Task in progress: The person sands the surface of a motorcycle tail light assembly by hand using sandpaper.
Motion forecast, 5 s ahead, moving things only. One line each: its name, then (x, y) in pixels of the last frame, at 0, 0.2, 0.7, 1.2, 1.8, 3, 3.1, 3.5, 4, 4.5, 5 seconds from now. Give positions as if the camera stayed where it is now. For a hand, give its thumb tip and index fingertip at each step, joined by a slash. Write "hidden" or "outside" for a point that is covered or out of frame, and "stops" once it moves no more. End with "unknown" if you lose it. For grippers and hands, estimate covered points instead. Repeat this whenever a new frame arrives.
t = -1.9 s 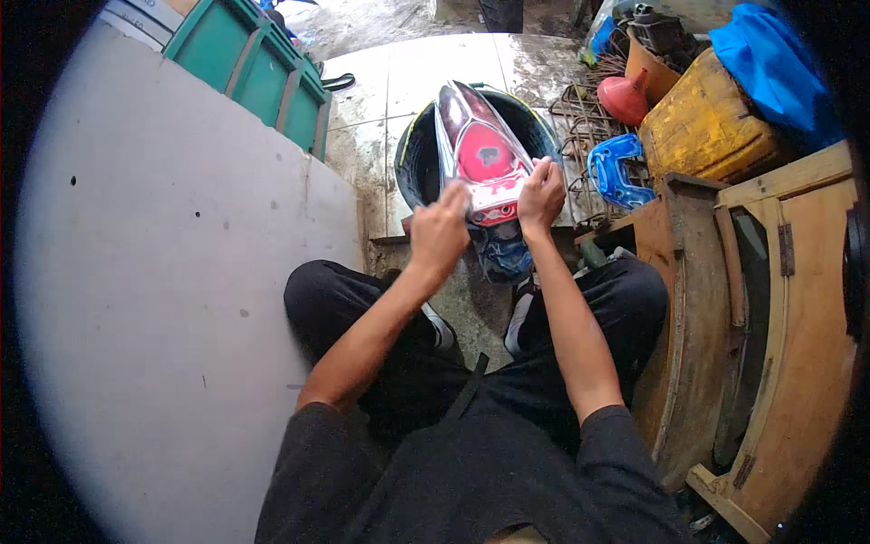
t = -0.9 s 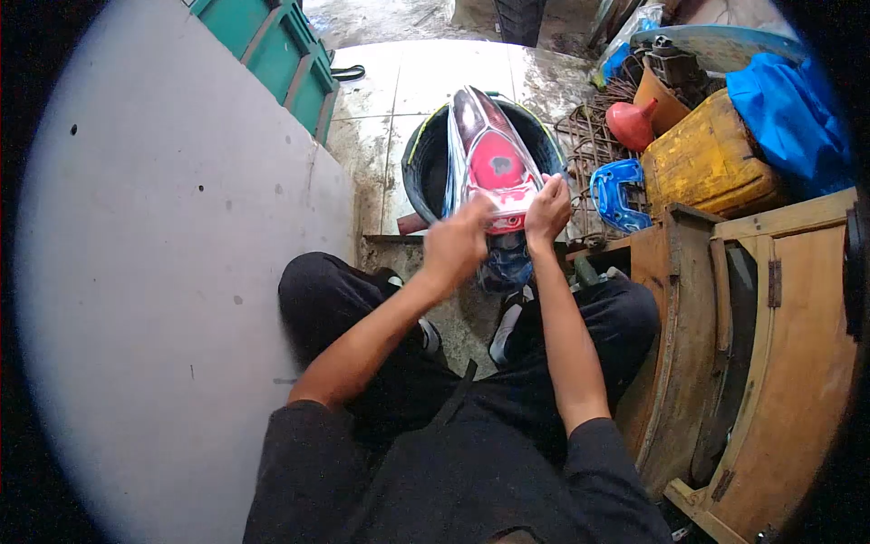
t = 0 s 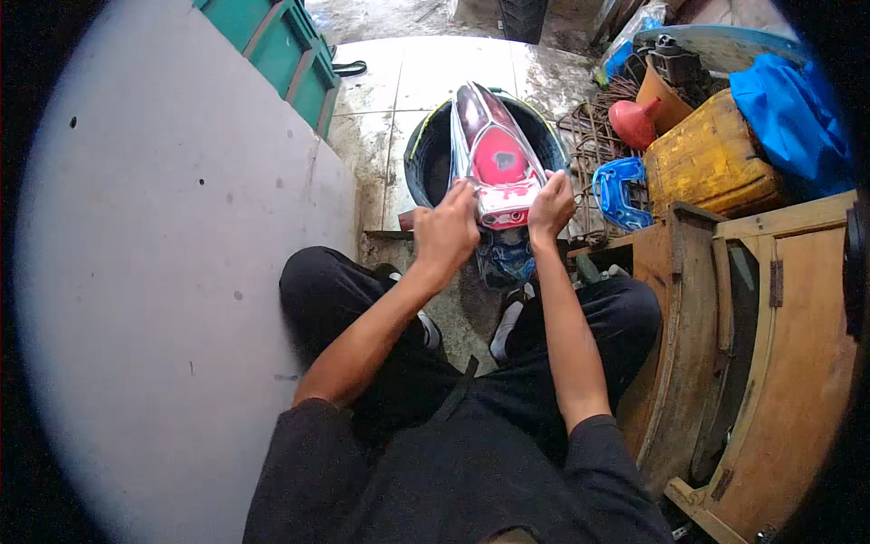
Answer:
small piece of sandpaper: (469, 188) (477, 188) (491, 199) (503, 209) (506, 205) (478, 183) (468, 177) (469, 167) (479, 177) (489, 186) (467, 170)
left hand: (479, 217)/(487, 202) (483, 213)/(485, 196) (492, 223)/(497, 208) (498, 231)/(502, 215) (499, 219)/(502, 202) (483, 202)/(485, 185) (475, 195)/(472, 174) (483, 196)/(483, 175) (486, 199)/(483, 181) (484, 194)/(481, 174) (475, 186)/(469, 168)

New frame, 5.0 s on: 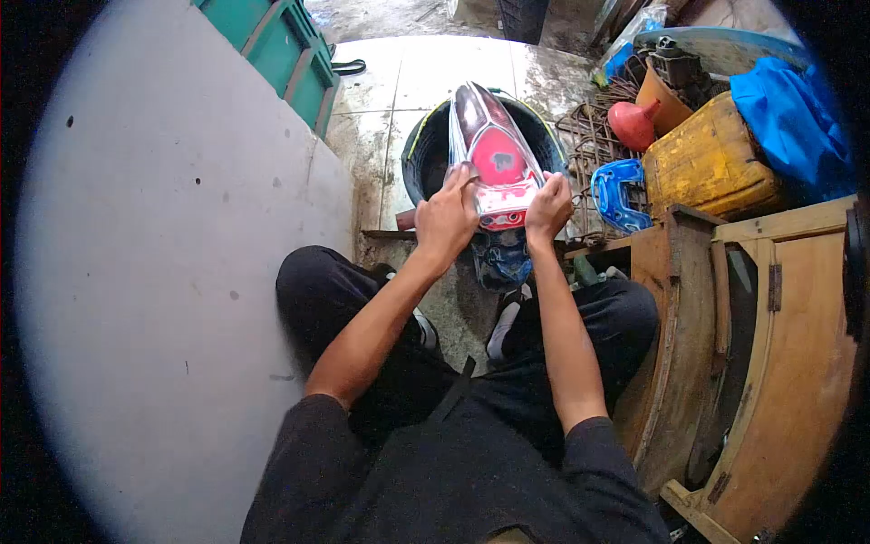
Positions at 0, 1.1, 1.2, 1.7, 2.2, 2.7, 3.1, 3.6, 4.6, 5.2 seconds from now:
small piece of sandpaper: (465, 170) (465, 166) (477, 175) (479, 163) (473, 167) (491, 184) (485, 182) (485, 176) (527, 181) (526, 181)
left hand: (472, 187)/(467, 168) (473, 185)/(464, 167) (479, 188)/(472, 169) (490, 189)/(488, 166) (482, 194)/(476, 167) (501, 211)/(500, 190) (488, 210)/(491, 185) (494, 201)/(492, 175) (519, 201)/(529, 180) (522, 206)/(525, 183)

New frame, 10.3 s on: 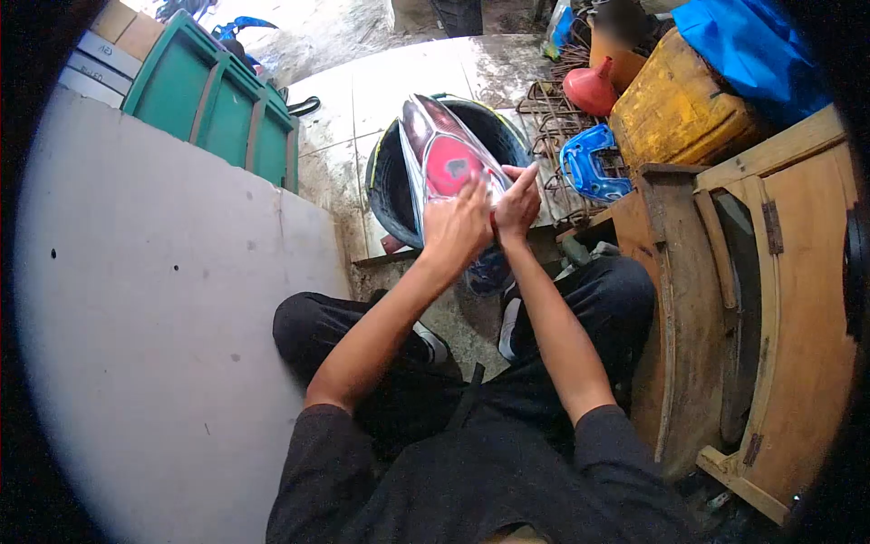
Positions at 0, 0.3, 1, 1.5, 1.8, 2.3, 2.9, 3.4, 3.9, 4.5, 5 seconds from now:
small piece of sandpaper: (480, 175) (481, 171) (481, 184) (493, 170) (480, 164) (488, 164) (466, 150) (489, 169) (497, 173) (466, 154) (490, 172)
left hand: (486, 205)/(482, 182) (485, 199)/(479, 174) (486, 201)/(481, 172) (486, 197)/(491, 169) (483, 195)/(487, 163) (478, 190)/(487, 159) (476, 177)/(477, 147) (486, 196)/(493, 169) (485, 201)/(493, 170) (472, 181)/(471, 154) (482, 202)/(489, 173)

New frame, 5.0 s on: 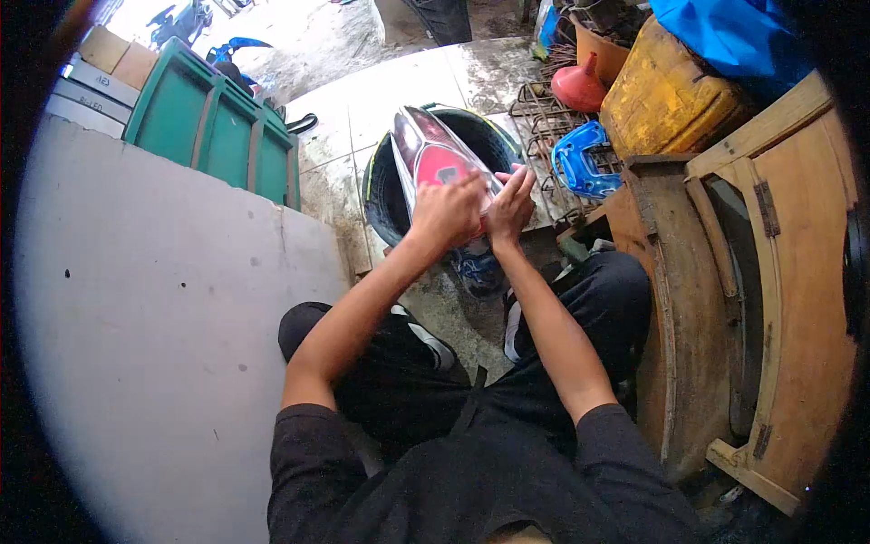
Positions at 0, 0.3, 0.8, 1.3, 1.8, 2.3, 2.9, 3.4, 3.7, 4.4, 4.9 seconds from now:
small piece of sandpaper: (478, 178) (463, 164) (461, 162) (475, 174) (478, 181) (438, 160) (478, 184) (426, 144) (440, 160) (474, 201) (465, 207)
left hand: (473, 207)/(478, 179) (470, 186)/(467, 165) (468, 186)/(460, 173) (470, 198)/(467, 173) (474, 210)/(479, 180) (451, 178)/(444, 149) (471, 195)/(472, 167) (444, 173)/(427, 145) (445, 185)/(441, 158) (469, 228)/(477, 203) (459, 231)/(458, 207)

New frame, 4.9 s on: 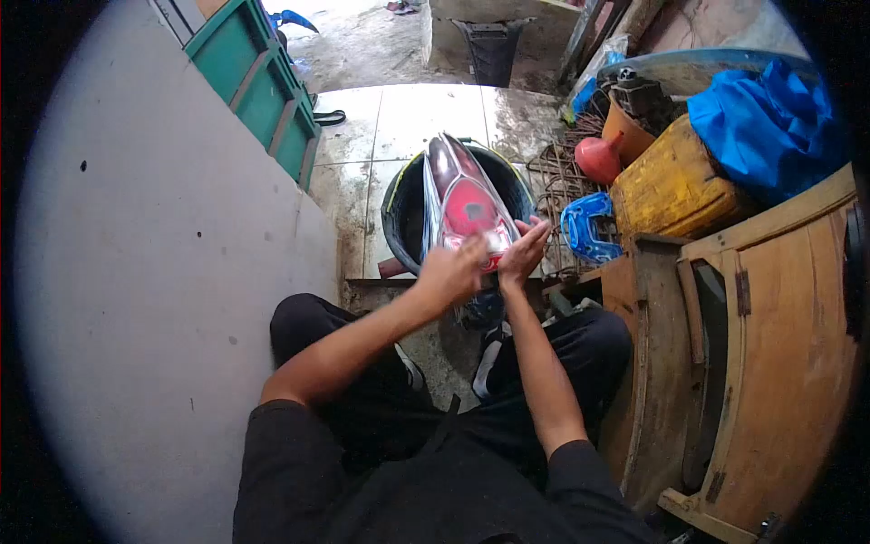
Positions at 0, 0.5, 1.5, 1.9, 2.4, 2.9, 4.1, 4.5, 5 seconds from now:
small piece of sandpaper: (485, 242) (474, 247) (467, 255) (452, 240) (470, 253) (472, 251) (461, 251) (472, 244) (456, 231)
left hand: (474, 263)/(478, 241) (475, 270)/(480, 250) (469, 280)/(470, 261) (453, 272)/(449, 249) (472, 280)/(475, 259) (469, 278)/(469, 257) (465, 266)/(459, 252) (467, 257)/(469, 239) (457, 247)/(459, 234)
right hand: (542, 223)/(530, 217) (542, 223)/(530, 218) (542, 223)/(531, 217) (540, 223)/(529, 218) (542, 220)/(529, 216) (541, 223)/(529, 217) (544, 222)/(527, 219) (543, 221)/(525, 218) (472, 264)/(467, 234)

